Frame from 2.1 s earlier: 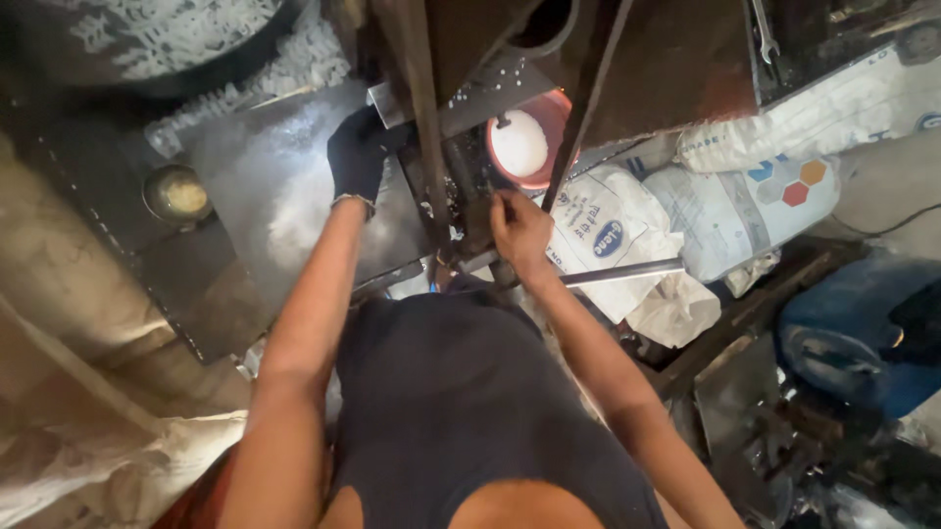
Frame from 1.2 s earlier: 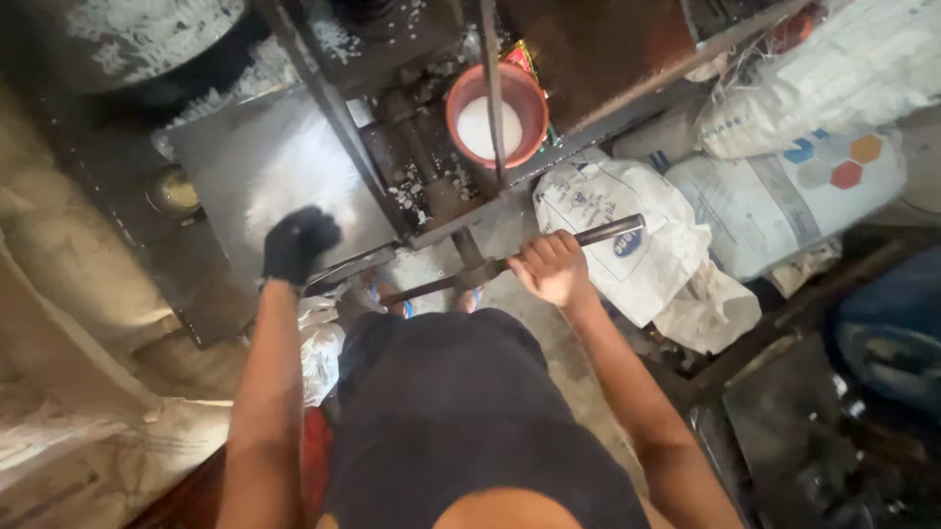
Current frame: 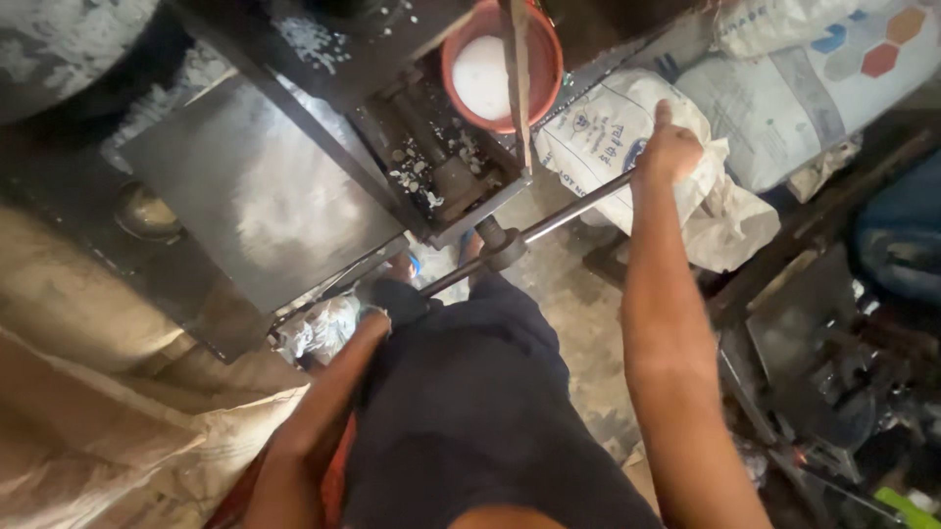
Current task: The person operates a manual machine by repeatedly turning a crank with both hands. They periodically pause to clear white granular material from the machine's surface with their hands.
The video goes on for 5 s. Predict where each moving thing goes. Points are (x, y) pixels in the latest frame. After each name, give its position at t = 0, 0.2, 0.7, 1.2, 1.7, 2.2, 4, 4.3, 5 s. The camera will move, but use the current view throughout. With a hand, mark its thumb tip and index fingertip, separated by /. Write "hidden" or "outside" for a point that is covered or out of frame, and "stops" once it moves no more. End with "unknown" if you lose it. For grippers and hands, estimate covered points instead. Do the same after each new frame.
left hand: (423, 312)/(417, 294) (422, 324)/(414, 306) (415, 218)/(407, 198) (408, 181)/(417, 173) (409, 182)/(425, 180) (419, 184)/(429, 179) (419, 264)/(405, 260) (416, 318)/(393, 319) (408, 314)/(394, 311)
right hand: (664, 109)/(659, 137) (633, 115)/(648, 141) (656, 99)/(660, 104) outside outside outside outside outside (670, 120)/(661, 145)

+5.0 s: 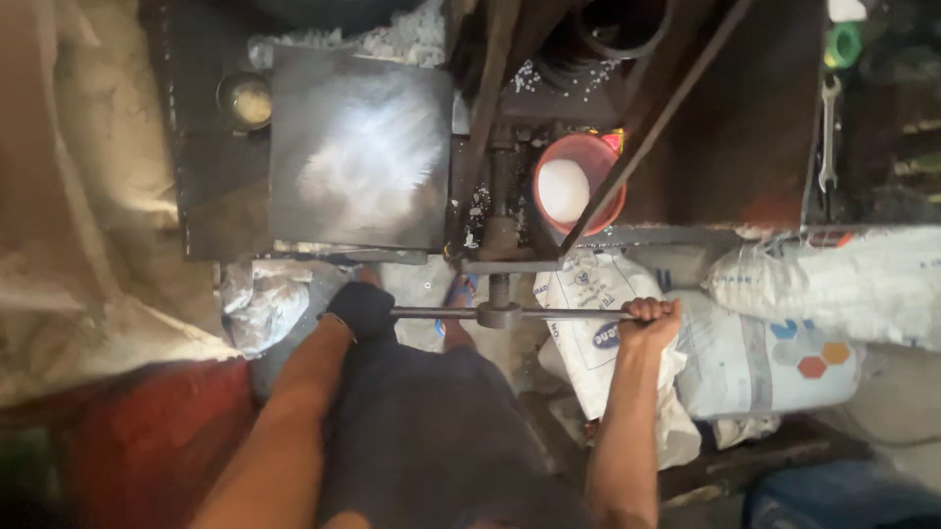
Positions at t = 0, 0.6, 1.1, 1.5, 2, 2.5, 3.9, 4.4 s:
steel mold half with guide pins: hidden hidden hidden hidden hidden (339, 157) (366, 168) (366, 168)
left hand: (390, 320)/(379, 311) (367, 301)/(361, 291) (344, 276)/(352, 280) (467, 160)/(459, 136) (476, 134)/(459, 103) (349, 191)/(324, 162) (449, 149)/(450, 130) (422, 140)/(418, 134)
right hand: (679, 297)/(665, 310) (358, 343)/(356, 335) (390, 290)/(387, 295) (555, 136)/(555, 131) (534, 145)/(528, 151) (440, 225)/(441, 210) (520, 222)/(525, 218) (522, 219)/(527, 214)

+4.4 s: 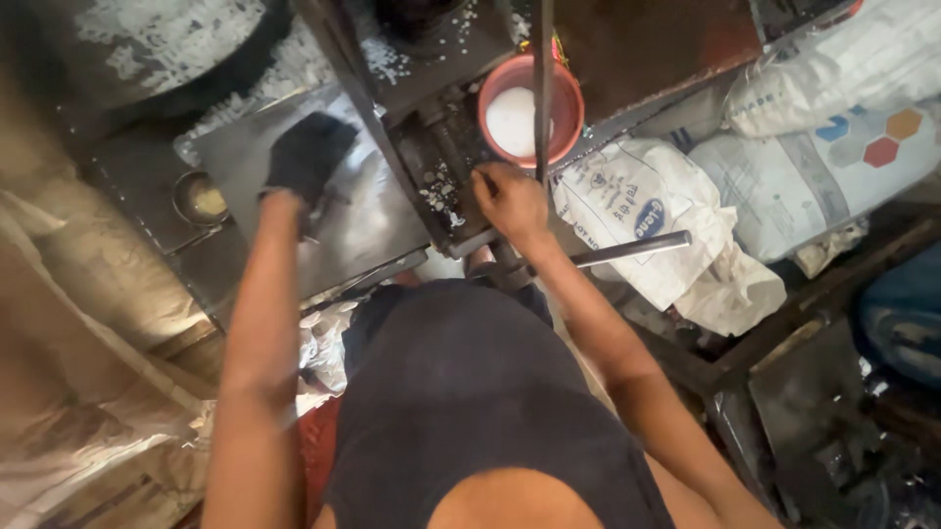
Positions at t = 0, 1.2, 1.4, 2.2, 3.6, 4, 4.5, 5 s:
steel mold half with guide pins: (312, 203) (363, 200) (368, 207) (315, 220) (289, 229) (289, 224) (298, 223) (298, 223)
left hand: (349, 144)/(343, 140) (380, 227)/(349, 179) (382, 225)/(356, 178) (286, 199)/(275, 183) (321, 247)/(248, 231) (304, 243)/(278, 238) (388, 186)/(360, 162) (380, 153)/(368, 140)
right hand: (476, 174)/(479, 166) (476, 170)/(482, 169) (473, 170)/(479, 168) (336, 235)/(338, 229) (300, 193)/(244, 174) (288, 209)/(267, 201) (457, 178)/(460, 177) (457, 190)/(463, 187)

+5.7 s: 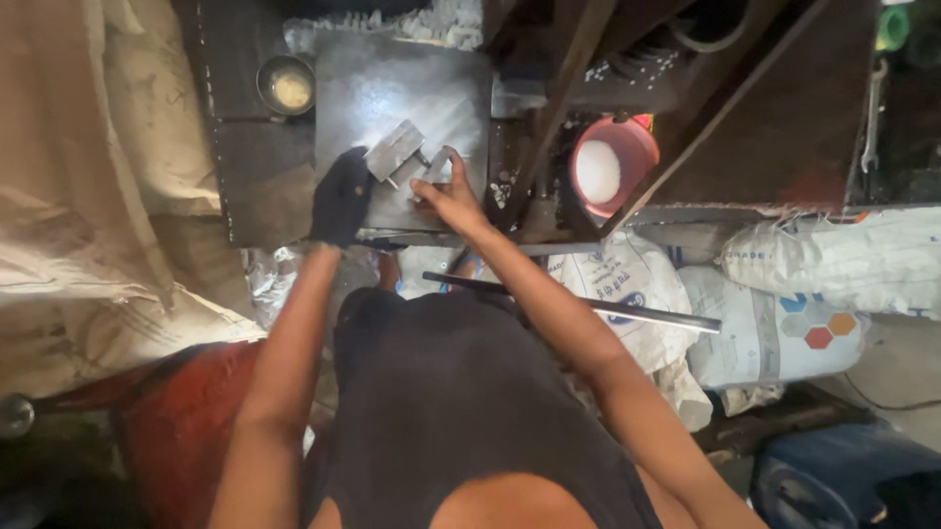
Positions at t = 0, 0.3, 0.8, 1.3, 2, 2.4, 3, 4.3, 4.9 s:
steel T-bar crank handle: (537, 295) (537, 295) (537, 295) (537, 295) (537, 295) (547, 298) (536, 304) (589, 295) (589, 295)
steel mold half with guide pins: (394, 150) (402, 147) (467, 104) (509, 69) (509, 83) (540, 105) stops
steel mold half with holes: (432, 175) (422, 162) (475, 119) (509, 87) hidden hidden hidden hidden hidden
left hand: (366, 166)/(360, 149) (405, 178)/(386, 137) (464, 147)/(451, 98) (507, 104)/(488, 76) (503, 113)/(506, 102) (417, 196)/(422, 193) (410, 311)/(402, 297) (558, 182)/(570, 174) (557, 175)/(557, 183)
right hand: (414, 182)/(448, 150) (416, 171)/(443, 150) (571, 194)/(575, 190) (573, 183)/(575, 193) (570, 188)/(573, 191) (599, 293)/(606, 286) (651, 302)/(632, 288) (811, 239)/(807, 237) outside

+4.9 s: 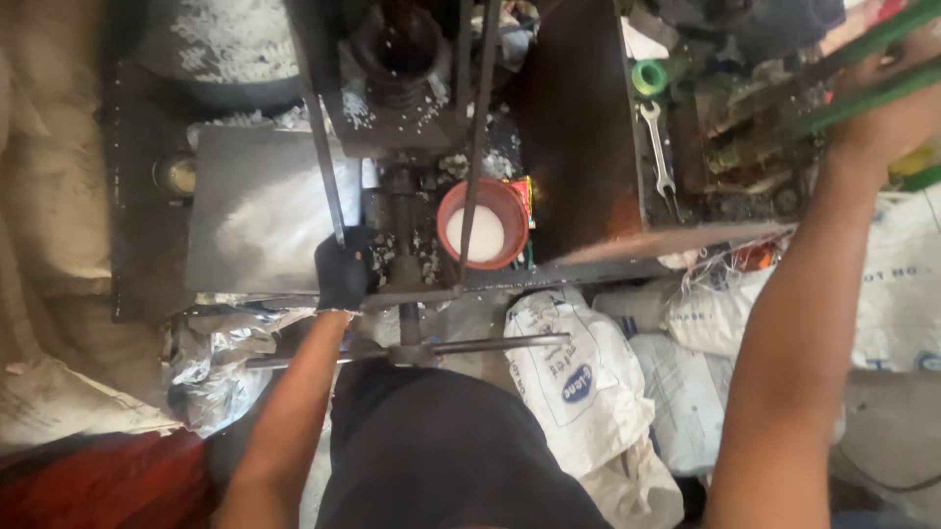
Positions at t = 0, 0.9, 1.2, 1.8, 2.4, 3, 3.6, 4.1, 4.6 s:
steel T-bar crank handle: (412, 353) (412, 353) (412, 353) (412, 353) (412, 353) (412, 353) (405, 336) stops
green machine lever: (868, 100) (853, 118) (860, 122) (867, 149) (914, 176) (919, 186) (822, 93) hidden hidden
left hand: (362, 229)/(371, 238) (365, 235)/(375, 236) (364, 237)/(375, 238) (367, 239)/(373, 241) (373, 214)/(384, 219) (371, 220)/(381, 225) (312, 355)/(304, 353) (314, 346)/(306, 345) (334, 351)/(337, 347)
right hand: (881, 39)/(876, 46) (880, 56)/(871, 68) (882, 52)/(873, 57) (914, 92)/(902, 102) (880, 140)/(871, 164) (907, 146)/(885, 175) (591, 297)/(577, 297) (594, 308)/(580, 324) (356, 362)/(351, 373)

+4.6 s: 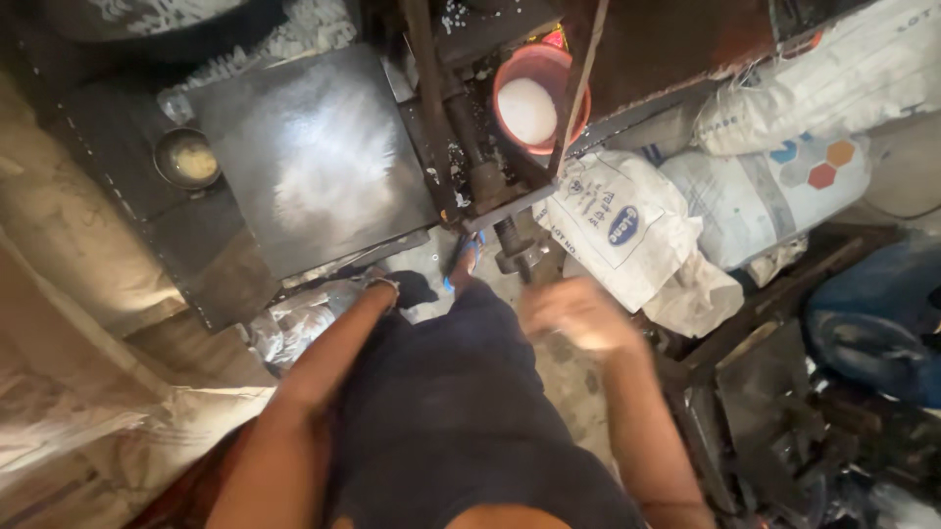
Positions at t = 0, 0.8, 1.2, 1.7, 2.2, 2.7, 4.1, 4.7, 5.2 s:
steel mold half with guide pins: (401, 81) hidden hidden (371, 83) (316, 180) (306, 181) (330, 162) (346, 193) (384, 176)
steel mold half with holes: hidden hidden hidden (367, 105) (340, 190) (348, 198) (395, 80) (395, 80) hidden
left hand: (428, 293)/(425, 288) (377, 203)/(378, 195) (421, 96)/(405, 70) (386, 106)/(359, 85) (308, 219)/(282, 212) (322, 271)/(312, 256) (348, 179)/(319, 136) (331, 163)/(343, 154) (395, 196)/(379, 151)
right hand: (545, 310)/(538, 320) (457, 167)/(452, 181) (480, 66)/(473, 60) (476, 80)/(471, 73) (372, 235)/(372, 195) (334, 233)/(351, 161) (498, 156)/(501, 151) (492, 157)/(496, 153) (498, 163)/(501, 159)

